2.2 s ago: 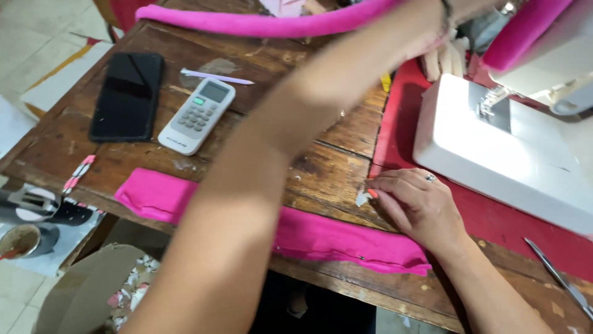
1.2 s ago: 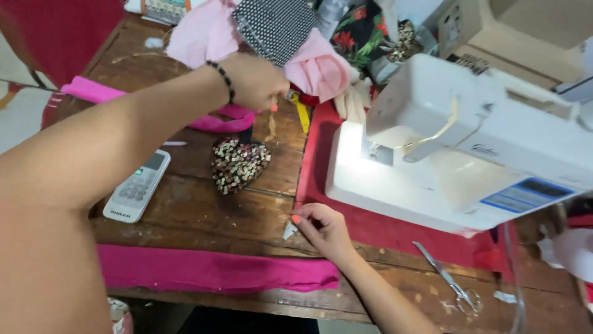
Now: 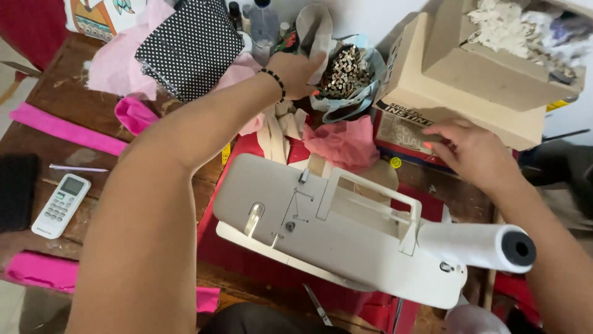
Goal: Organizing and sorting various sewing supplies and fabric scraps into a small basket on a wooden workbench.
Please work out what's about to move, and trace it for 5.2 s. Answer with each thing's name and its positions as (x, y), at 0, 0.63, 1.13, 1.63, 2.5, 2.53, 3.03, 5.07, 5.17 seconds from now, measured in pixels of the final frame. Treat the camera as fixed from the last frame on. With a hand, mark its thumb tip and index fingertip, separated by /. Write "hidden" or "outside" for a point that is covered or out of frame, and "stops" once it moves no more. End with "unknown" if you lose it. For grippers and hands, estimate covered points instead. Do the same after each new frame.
light blue checked fabric basket: (350, 82) (348, 84) (258, 132) (30, 253) (98, 261) (96, 261) (30, 259) stops
black sequined pincushion: (347, 72) (347, 72) (249, 118) (21, 226) (146, 244) (146, 246) (115, 248) (170, 219) (172, 214)
left hand: (315, 91)/(322, 56) (315, 95)/(313, 101) unknown
right hand: (435, 148)/(425, 133) (395, 121)/(390, 113) unknown

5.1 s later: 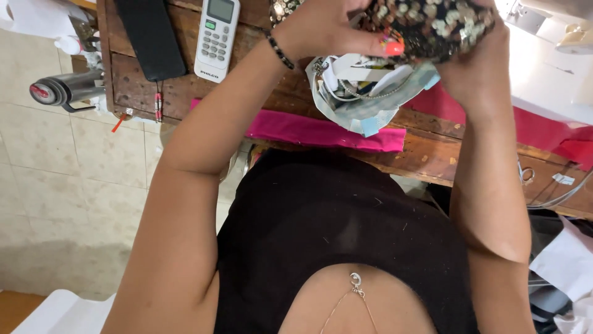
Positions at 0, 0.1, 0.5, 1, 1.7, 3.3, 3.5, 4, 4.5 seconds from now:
light blue checked fabric basket: (371, 93) (371, 93) (371, 93) (371, 93) (355, 83) (367, 97) (367, 97) (385, 51) (381, 58)
black sequined pincushion: (428, 28) (425, 20) (357, 22) (356, 31) (365, 26) hidden (359, 93) (383, 89) (374, 111)
right hand: (418, 37)/(429, 19) (427, 34)/(449, 3) (340, 93)/(355, 82) (357, 79)/(359, 83) (392, 59)/(415, 60) (396, 90)/(368, 90) (419, 108)/(411, 108) (386, 44)/(375, 38) (406, 58)/(392, 43)

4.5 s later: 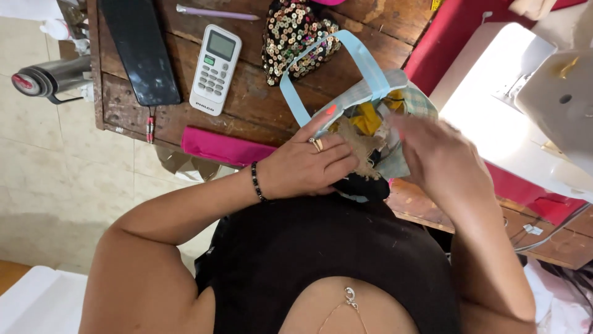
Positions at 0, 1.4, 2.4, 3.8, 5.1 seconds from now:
light blue checked fabric basket: (375, 130) (360, 128) (377, 144) (362, 148) (364, 140)
black sequined pincushion: (361, 186) (357, 189) hidden (349, 200) (348, 196)
left hand: (337, 177)/(353, 159) (347, 157)/(349, 167) (344, 156)/(345, 162) (328, 163)/(341, 166) (338, 161)/(339, 164)
right hand: (397, 144)/(385, 131) (368, 133)/(381, 113) (357, 201)/(347, 161) (395, 147)/(379, 127) (388, 127)/(388, 134)

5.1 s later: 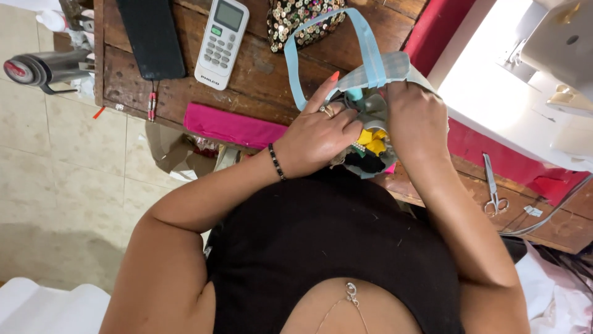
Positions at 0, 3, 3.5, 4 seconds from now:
black sequined pincushion: (363, 162) (359, 134) stops
left hand: (352, 126)/(354, 128) outside unknown
right hand: (399, 95)/(399, 103) outside unknown

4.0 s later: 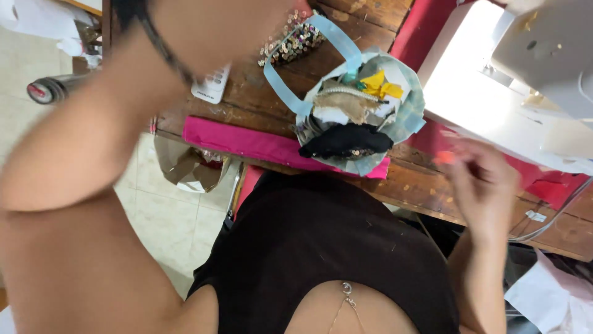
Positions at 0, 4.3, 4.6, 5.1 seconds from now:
light blue checked fabric basket: (359, 113) (347, 117) (348, 120) (358, 125)
white elastic strip: hidden hidden (404, 87) (429, 101)
right hand: (448, 155)/(449, 147) (374, 80)/(391, 82) (398, 85)/(400, 85) (435, 107)/(442, 121)

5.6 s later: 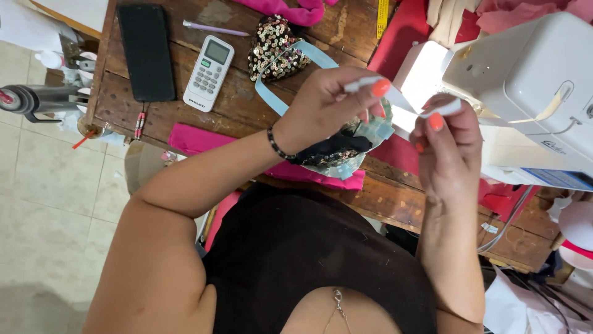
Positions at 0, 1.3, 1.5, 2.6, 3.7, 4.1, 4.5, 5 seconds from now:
white elastic strip: (408, 104) (409, 159) (405, 157) (389, 194) (407, 207) (386, 204) (352, 198) (352, 202)
left hand: (381, 92)/(393, 99) (374, 159)/(384, 149) (362, 138)/(362, 138) (364, 182)/(378, 185) (361, 235)/(372, 250) (312, 187)/(317, 201) (340, 197)/(321, 203) (344, 195)/(335, 209)
right hand: (432, 117)/(431, 114) (458, 152)/(451, 148) (454, 161)/(450, 156) (419, 172)/(413, 169) (448, 182)/(445, 196) (451, 221)/(459, 227) (359, 208)/(352, 207) (356, 209)/(356, 215)

